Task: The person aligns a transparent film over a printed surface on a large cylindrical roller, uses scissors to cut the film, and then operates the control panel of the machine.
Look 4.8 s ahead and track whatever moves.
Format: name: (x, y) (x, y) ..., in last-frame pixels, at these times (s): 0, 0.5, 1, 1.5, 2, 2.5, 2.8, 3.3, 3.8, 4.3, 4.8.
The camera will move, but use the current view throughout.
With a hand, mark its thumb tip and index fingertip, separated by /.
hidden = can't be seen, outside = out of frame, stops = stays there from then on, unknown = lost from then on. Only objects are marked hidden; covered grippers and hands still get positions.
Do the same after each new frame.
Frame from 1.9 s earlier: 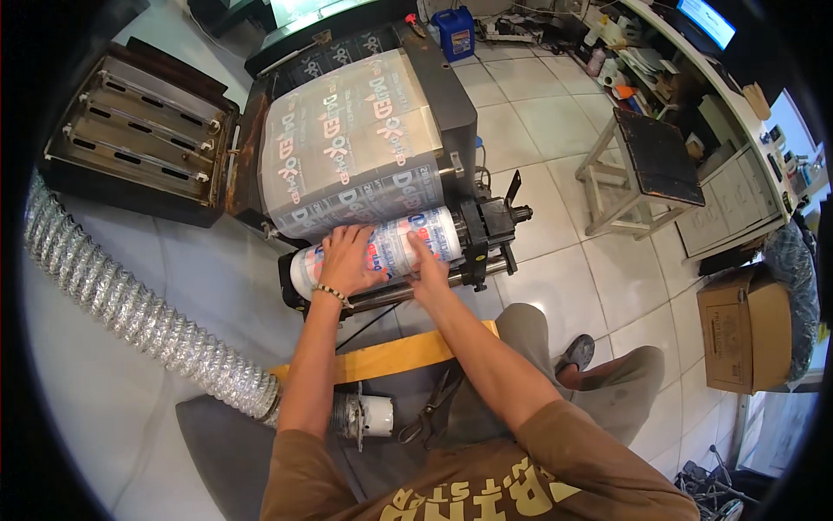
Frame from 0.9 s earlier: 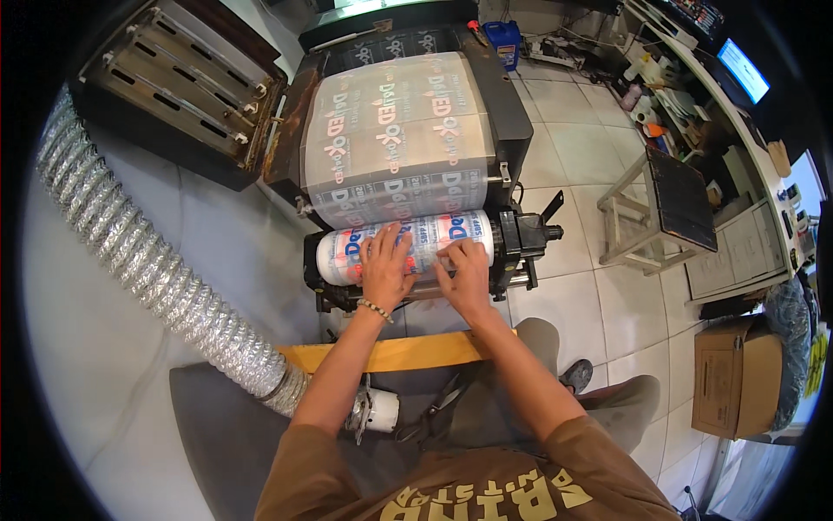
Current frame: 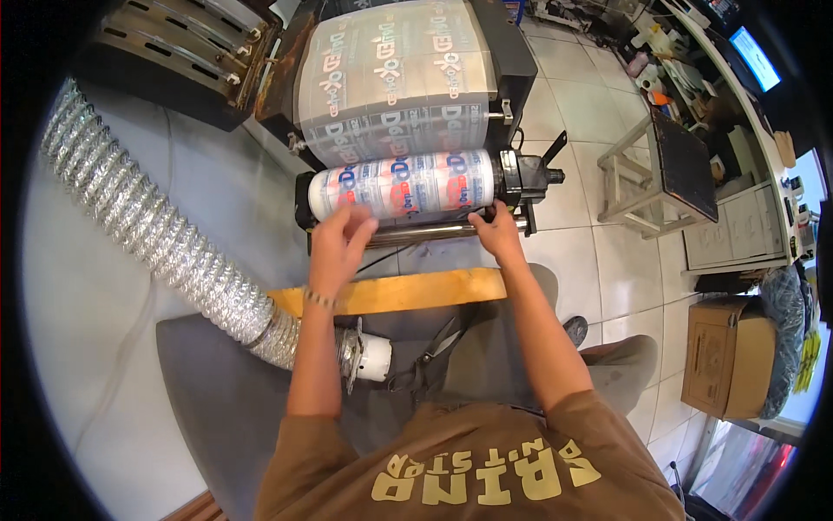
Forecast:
metal scissors: (427, 358) (430, 351) (425, 354) (402, 372) (322, 298) (302, 200) (285, 186) (269, 218) (266, 223) (265, 225) (276, 212)
left hand: (374, 226)/(366, 213) (414, 386)/(415, 369) (412, 390)/(409, 363) (383, 417)/(385, 387) (313, 346)/(311, 311) (291, 250)/(289, 210) (267, 229)/(270, 195) (245, 260)/(257, 225) (241, 261)/(256, 228) (233, 267)/(251, 231) (246, 247)/(268, 214)
right hand: (470, 212)/(494, 196) (477, 217)/(488, 216) (475, 201)/(479, 198) (480, 176)/(483, 180) (479, 176)/(487, 177) (476, 173)/(477, 179) (474, 179)/(473, 184) (478, 180)/(474, 182) (481, 185)/(477, 187) (484, 185)/(480, 188) (479, 197)/(479, 197)

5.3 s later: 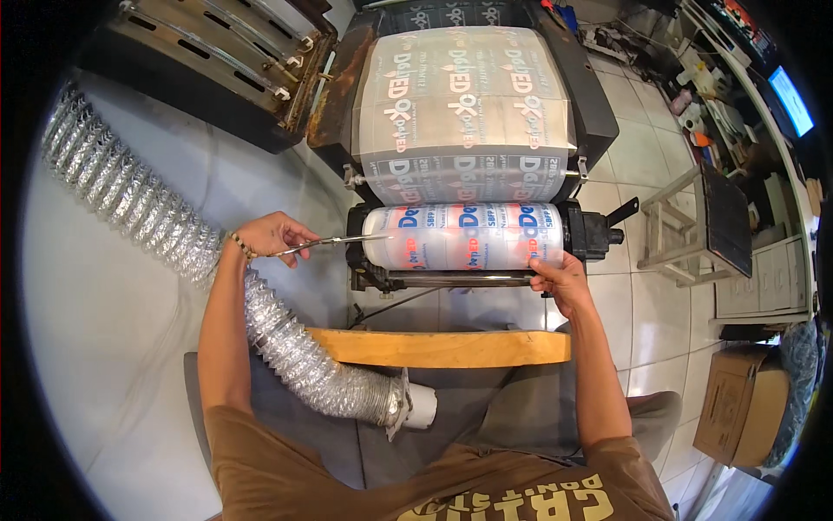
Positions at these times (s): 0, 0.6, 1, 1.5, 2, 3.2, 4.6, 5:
roll of printed transparent film: (462, 237) (463, 237) (463, 236) (463, 238) (464, 237) (465, 236) (477, 235) (486, 234)
metal scissors: (331, 241) (338, 238) (337, 234) (339, 237) (352, 236) (373, 238) (433, 233) (454, 235)
left hand: (291, 268)/(318, 241) (302, 262)/(327, 235) (299, 260)/(323, 232) (303, 256)/(325, 235) (312, 257)/(337, 233) (340, 255)/(360, 234) (395, 250)/(415, 230) (418, 255)/(439, 231)

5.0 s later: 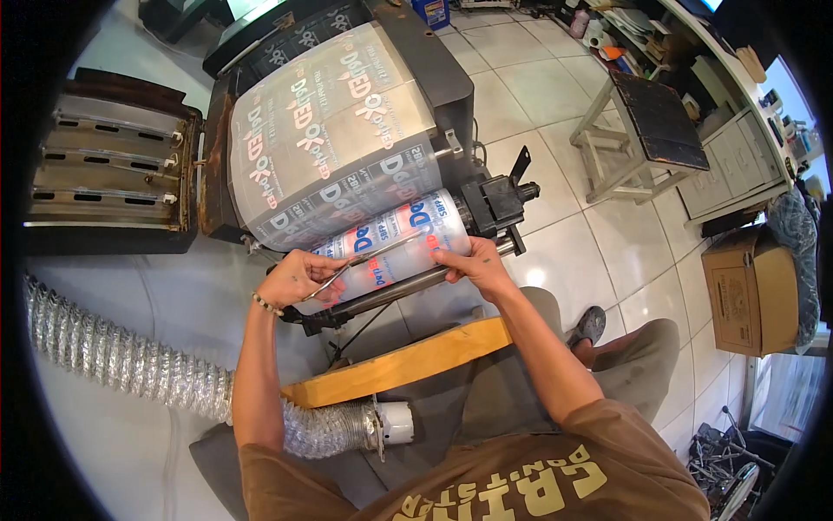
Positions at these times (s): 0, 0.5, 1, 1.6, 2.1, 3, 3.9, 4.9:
roll of printed transparent film: (388, 246) (390, 248) (377, 242) (370, 252) (377, 247) (375, 251) stops
metal scissors: (358, 260) (387, 245) (411, 252) (335, 276) (437, 444) (440, 438) (426, 438) (426, 438)
left hand: (334, 292)/(347, 260) (371, 278)/(381, 246) (390, 289)/(399, 255) (342, 330)/(320, 309) (416, 479)/(411, 464) (426, 469)/(421, 450) (352, 280)/(335, 236) (350, 270)/(329, 234)
right hand: (437, 252)/(439, 251) (434, 251)/(437, 251) (432, 260)/(434, 257) (441, 293)/(448, 291) (454, 283)/(458, 275) (448, 273)/(454, 279) (457, 265)/(468, 246) (460, 261)/(470, 265)

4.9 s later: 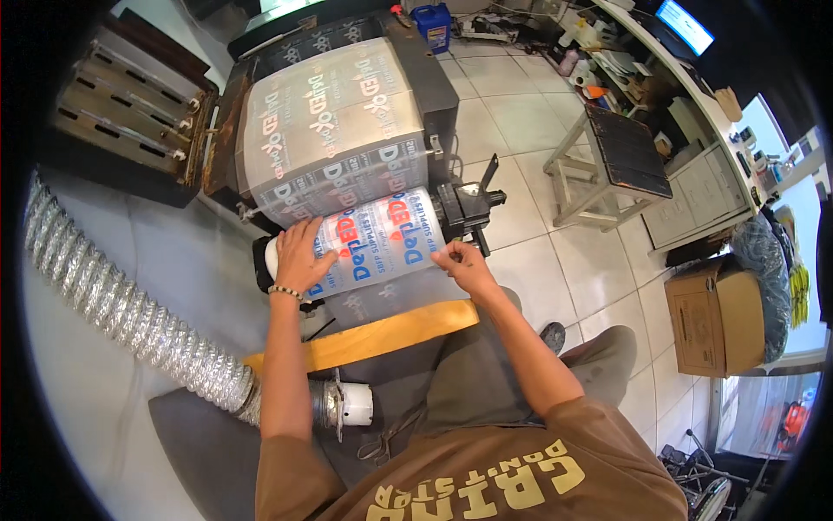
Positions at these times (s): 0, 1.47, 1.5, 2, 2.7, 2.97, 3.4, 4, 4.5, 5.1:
black metal lever arm: (488, 175) (474, 152) (474, 152) (472, 153) (471, 155) (469, 153) (478, 151) (473, 154) (470, 162) (470, 162)
left hand: (332, 252)/(317, 217) (319, 235)/(315, 219) (320, 235)/(316, 218) (331, 227)/(323, 216) (332, 221)/(324, 213) (341, 222)/(330, 213) (344, 221)/(332, 214) (343, 220)/(331, 213) (349, 222)/(337, 209) (358, 223)/(340, 204)
right hand: (432, 253)/(440, 259) (471, 155)/(476, 146) (471, 156)/(476, 147) (470, 157)/(472, 146) (469, 162)/(470, 145) (471, 165)/(472, 148) (472, 170)/(474, 153) (478, 155)/(476, 140) (505, 188)/(502, 173) (542, 316)/(545, 304)

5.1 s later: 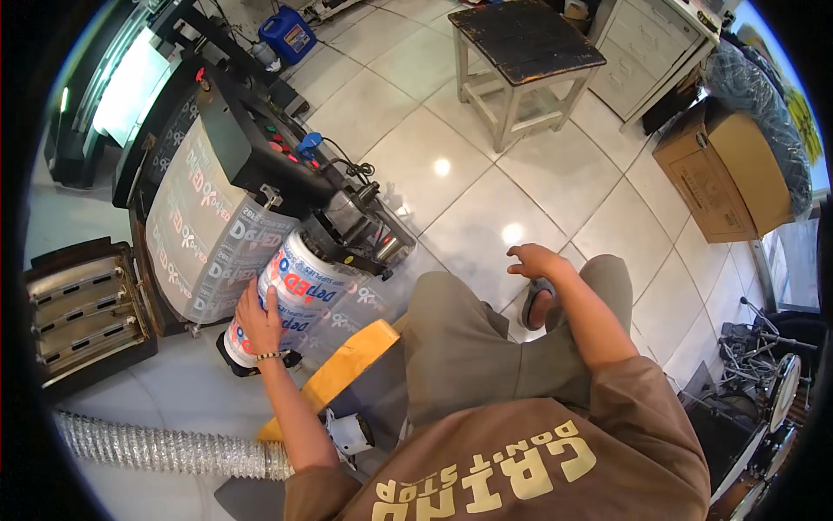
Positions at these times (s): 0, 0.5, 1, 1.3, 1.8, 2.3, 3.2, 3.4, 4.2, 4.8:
roll of printed transparent film: (289, 297) (278, 301) (270, 300) (271, 307) (269, 313) (271, 301) (282, 291) (280, 294) (279, 294) (286, 295)
left hand: (271, 288)/(252, 278) (289, 286)/(257, 274) (301, 285)/(264, 273) (304, 287)/(268, 276) (311, 286)/(275, 273) (310, 288)/(269, 266) (300, 292)/(262, 275) stops
right hand: (508, 268)/(509, 251) (487, 273)/(485, 254) (484, 270)/(482, 253) (482, 274)/(481, 257) (495, 289)/(493, 268) (518, 270)/(517, 251) (486, 270)/(482, 253) (487, 264)/(484, 248) (490, 257)/(489, 241) (488, 256)/(486, 241)

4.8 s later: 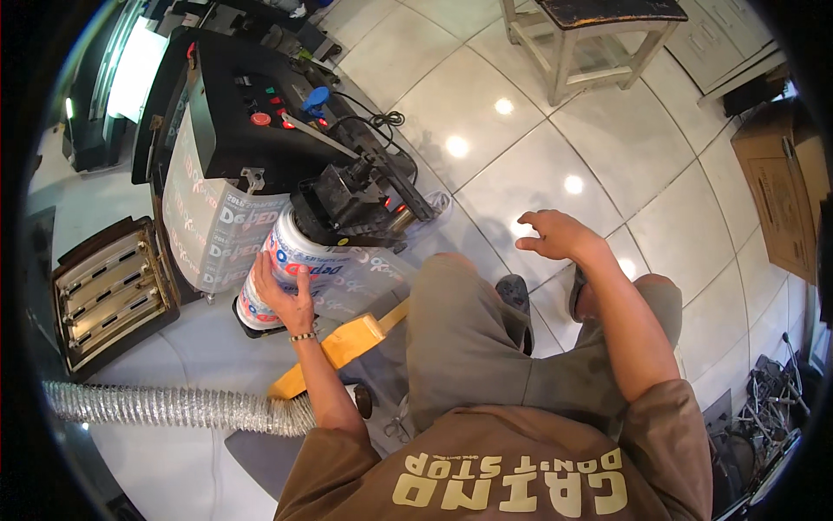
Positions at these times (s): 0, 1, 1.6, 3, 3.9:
roll of printed transparent film: (289, 268) (282, 269) (278, 271) (278, 275) (261, 287)
left hand: (303, 264)/(266, 249) (306, 264)/(266, 249) (313, 263)/(272, 246) (294, 285)/(274, 277) (331, 116)/(324, 110)
right hand: (520, 239)/(523, 217) (522, 239)/(526, 216) (534, 233)/(540, 211) (523, 299)/(531, 277) (513, 269)/(518, 243)

